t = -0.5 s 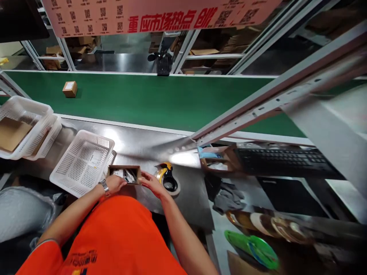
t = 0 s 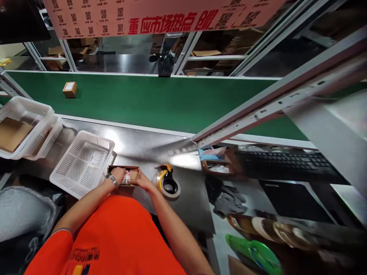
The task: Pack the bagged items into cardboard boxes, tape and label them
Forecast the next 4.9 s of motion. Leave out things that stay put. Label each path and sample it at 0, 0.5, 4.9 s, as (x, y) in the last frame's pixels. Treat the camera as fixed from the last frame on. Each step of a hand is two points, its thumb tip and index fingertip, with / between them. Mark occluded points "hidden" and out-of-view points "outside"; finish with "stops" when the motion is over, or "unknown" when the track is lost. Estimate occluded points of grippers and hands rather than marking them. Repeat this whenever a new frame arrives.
yellow tape dispenser: (168, 182) (168, 182) (139, 189)
left hand: (126, 173)/(126, 175) (119, 187)/(114, 171) unknown
right hand: (128, 181)/(130, 169) (126, 178)/(132, 170) (138, 194)/(138, 185)

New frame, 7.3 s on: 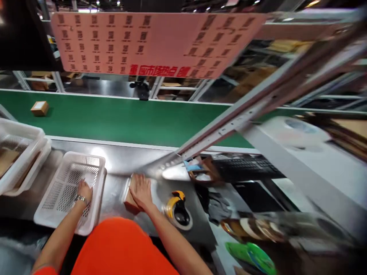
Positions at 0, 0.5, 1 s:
small brown cardboard box: (134, 196) (139, 186) (143, 186)
white shipping label: (88, 182) (98, 177) (142, 189)
left hand: (91, 188)/(91, 186) (91, 184)/(95, 179) (132, 188)/(131, 185)
right hand: (131, 186)/(136, 176) (134, 175)/(131, 176) (144, 190)/(140, 193)

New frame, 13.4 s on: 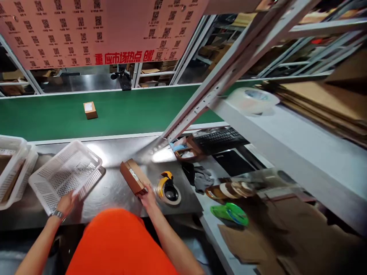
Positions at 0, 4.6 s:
white perforated plastic basket: (66, 177) (51, 167)
left hand: (80, 195)/(79, 192) (109, 200)/(110, 194)

